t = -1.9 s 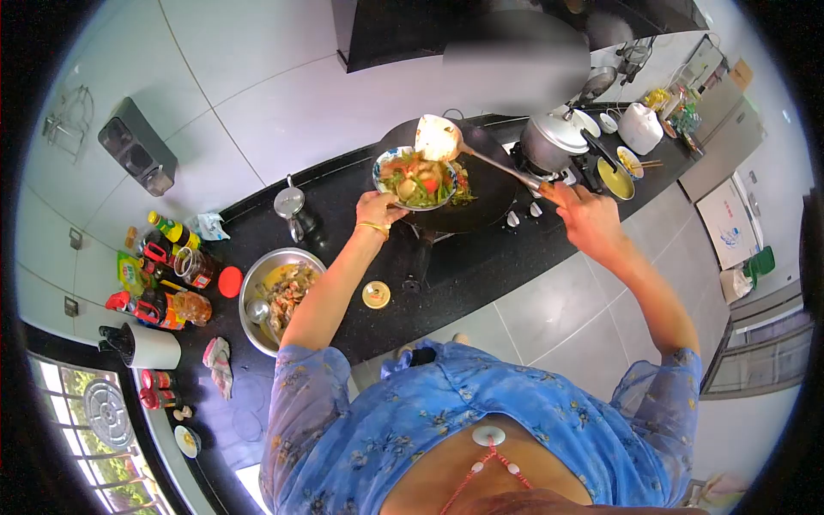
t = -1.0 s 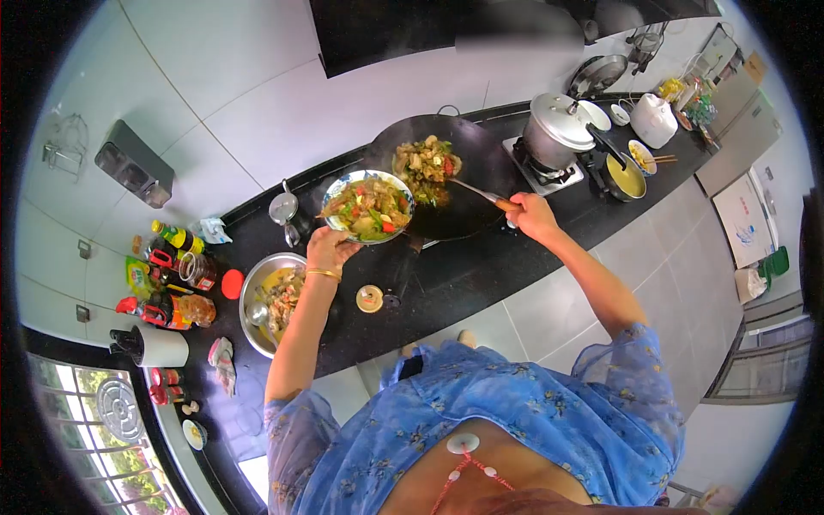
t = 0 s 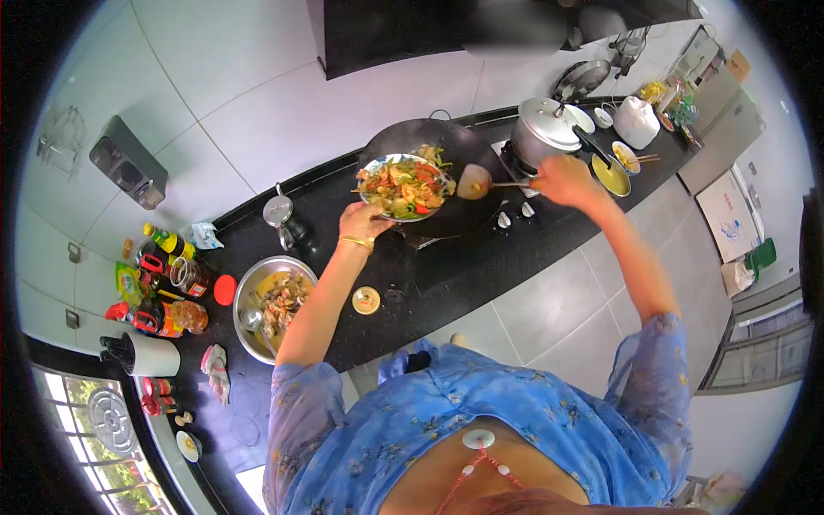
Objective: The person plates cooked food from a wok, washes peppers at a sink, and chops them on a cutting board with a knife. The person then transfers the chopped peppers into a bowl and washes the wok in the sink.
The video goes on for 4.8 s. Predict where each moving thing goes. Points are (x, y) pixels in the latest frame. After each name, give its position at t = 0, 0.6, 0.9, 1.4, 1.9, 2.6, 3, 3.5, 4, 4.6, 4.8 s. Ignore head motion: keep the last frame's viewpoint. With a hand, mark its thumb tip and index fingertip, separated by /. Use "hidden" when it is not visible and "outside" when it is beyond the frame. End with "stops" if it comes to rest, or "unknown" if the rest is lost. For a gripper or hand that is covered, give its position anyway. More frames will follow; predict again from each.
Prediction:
patterned bowl of stir-fry: (403, 188) (371, 203) (395, 186) (411, 178) (382, 190) (357, 204) (380, 194) (417, 171) (421, 168) (415, 167) (410, 169)
metal spatula with wooden handle: (506, 185) (462, 177) (474, 172) (491, 152) (479, 162) (452, 184) (476, 165) (494, 165) (502, 147) (498, 129) (493, 144)
left hand: (379, 206)/(372, 203) (348, 226)/(344, 220) (373, 203)/(362, 199) (387, 202)/(383, 194) (358, 221)/(359, 210) (335, 236)/(337, 223) (357, 221)/(354, 213) (398, 192)/(387, 188) (397, 191)/(395, 184) (391, 194)/(392, 185) (387, 194)/(387, 185)
right hand: (540, 184)/(548, 181) (497, 205)/(500, 192) (530, 213)/(530, 193) (551, 206)/(547, 184) (506, 165)/(516, 165) (493, 203)/(491, 194) (528, 195)/(526, 180) (551, 212)/(550, 188) (574, 203)/(556, 179) (573, 186)/(554, 161) (571, 194)/(552, 171)

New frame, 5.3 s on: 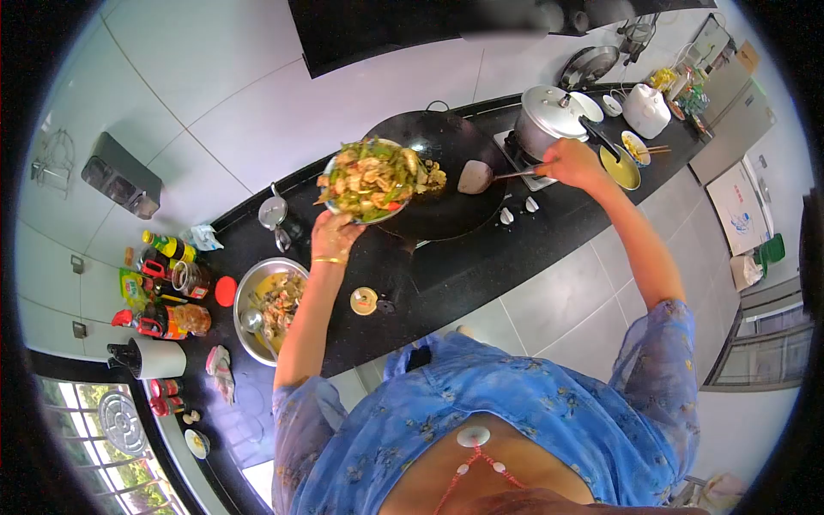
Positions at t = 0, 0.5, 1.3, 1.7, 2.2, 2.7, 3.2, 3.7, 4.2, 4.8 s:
patterned bowl of stir-fry: (368, 182) (334, 199) (354, 200) (396, 172) (423, 171) (411, 170) (367, 172) (334, 195) (343, 203) (382, 182)
metal spatula with wooden handle: (507, 175) (507, 162) (455, 160) (481, 150) (514, 143) (506, 140) (494, 208) (492, 187) (438, 178) (464, 143)
left hand: (345, 215)/(344, 204) (316, 238)/(314, 222) (334, 235)/(332, 224) (375, 197)/(365, 193) (399, 193)/(391, 189) (387, 193)/(383, 186) (344, 207)/(342, 197) (316, 230)/(315, 216) (322, 240)/(322, 228) (358, 211)/(351, 204)
right hand: (544, 171)/(551, 168) (547, 147)/(552, 138) (508, 183)/(505, 168) (561, 185)/(558, 162) (585, 198)/(580, 173) (582, 203)/(573, 176) (547, 183)/(549, 182) (537, 178)/(543, 175) (485, 193)/(484, 188) (520, 201)/(517, 189)

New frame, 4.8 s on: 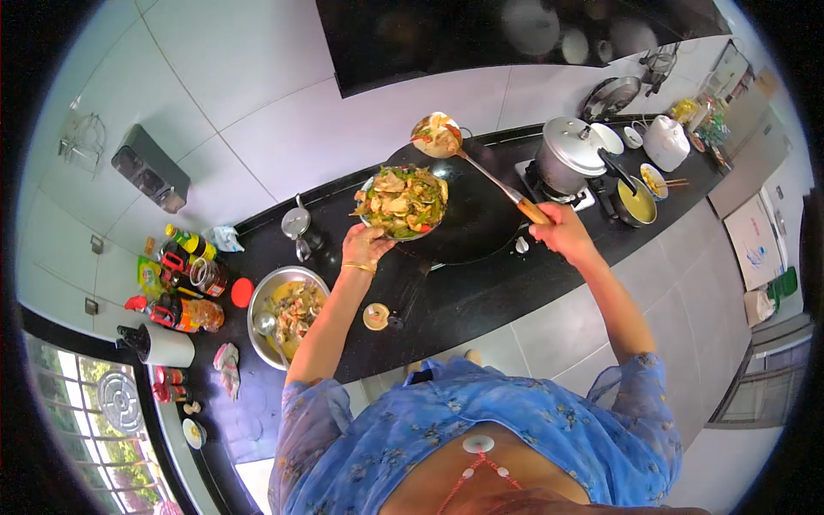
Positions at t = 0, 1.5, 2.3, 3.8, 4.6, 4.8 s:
patterned bowl of stir-fry: (403, 203) (447, 189) (638, 236) (696, 198) (689, 182) (690, 182)
metal spatula with wooden handle: (484, 171) (480, 233) stops
left hand: (379, 230)/(372, 222) (415, 225)/(414, 211) (615, 245)/(613, 233) (688, 205)/(685, 199) (685, 192)/(681, 187) (686, 194)/(681, 189)
right hand: (532, 231)/(531, 219) (518, 247)/(514, 252) (671, 259)/(665, 253) (703, 213)/(701, 208) (697, 191)/(694, 188) (698, 193)/(695, 190)

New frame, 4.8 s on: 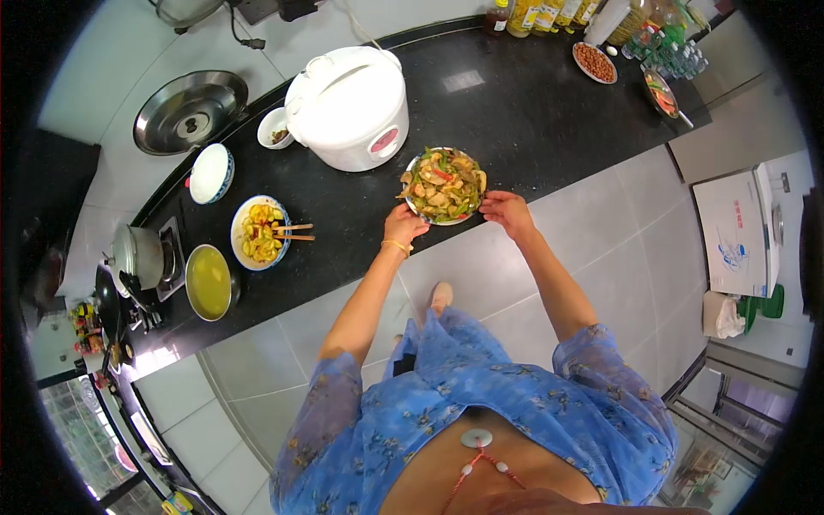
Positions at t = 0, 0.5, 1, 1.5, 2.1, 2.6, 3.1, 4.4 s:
metal spatula with wooden handle: (115, 337) (115, 337) (115, 337) (115, 337) (107, 334) (110, 330) (108, 319) (183, 422)
black wok: (109, 304) (109, 304) (109, 304) (109, 304) (109, 304) (109, 304) (111, 309) (191, 409)
left hand: (423, 219)/(418, 204) (342, 367)/(337, 353) (278, 476)/(271, 471) (224, 496)/(223, 495) (149, 448)/(148, 443) (97, 386)/(104, 384) (94, 374)/(101, 379) (167, 474)/(171, 468)
right hand: (490, 204)/(487, 195) (417, 347)/(412, 342) (278, 423)/(280, 420) (158, 413)/(162, 414) (98, 361)/(101, 363) (99, 355)/(104, 359) (101, 349)/(103, 350) (185, 468)/(188, 468)

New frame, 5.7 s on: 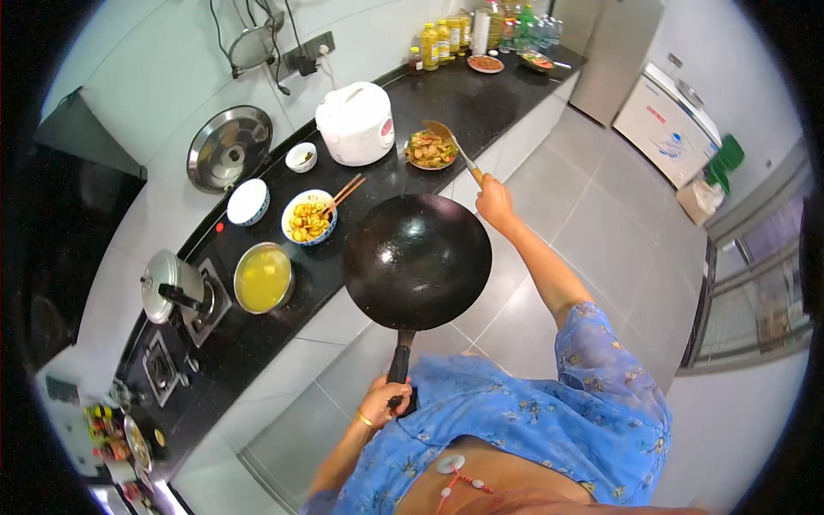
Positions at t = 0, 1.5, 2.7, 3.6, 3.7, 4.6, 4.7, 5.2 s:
metal spatula with wooden handle: (462, 152) outside hidden hidden hidden hidden hidden hidden
black wok: (416, 261) outside hidden hidden hidden hidden hidden hidden
left hand: (406, 386)/(408, 383) outside unknown
right hand: (481, 192)/(486, 185) outside unknown

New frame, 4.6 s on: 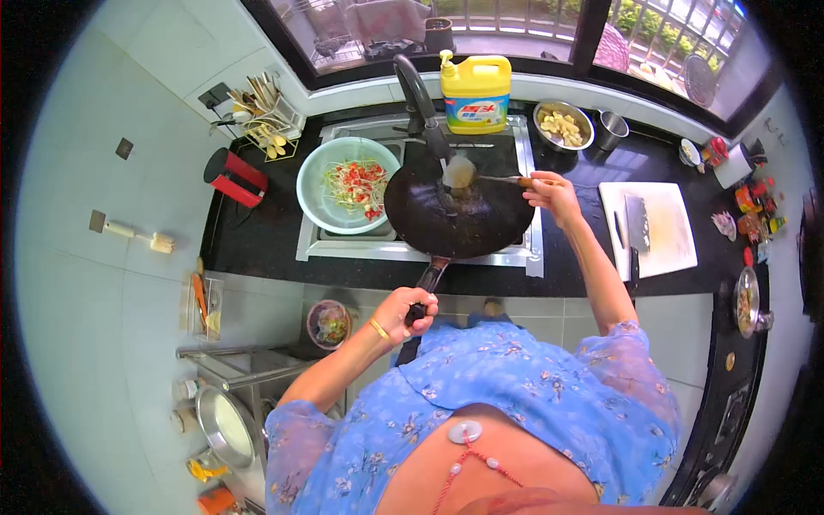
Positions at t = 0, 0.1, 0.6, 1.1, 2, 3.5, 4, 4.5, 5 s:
metal spatula with wooden handle: (493, 179) (488, 170) (518, 181) (492, 152) (494, 155) (538, 148) (448, 114) (469, 107) (550, 180)
black wok: (458, 202) (469, 202) (475, 182) (489, 175) (504, 176) (482, 178) (478, 171) (456, 176) (454, 155)
left hand: (428, 295)/(434, 301) (439, 298)/(443, 301) (462, 273)/(465, 279) (484, 279)/(484, 285) (496, 272)/(498, 278) (468, 276)/(474, 283) (477, 275)/(480, 284) (447, 287)/(444, 296) (406, 246)/(397, 258)
right hand: (536, 180)/(532, 176) (535, 171)/(530, 165) (568, 131)/(558, 137) (532, 137)/(524, 136) (534, 143)/(526, 141) (580, 150)/(571, 140) (481, 118)/(475, 109) (502, 120)/(501, 113) (579, 196)/(577, 189)

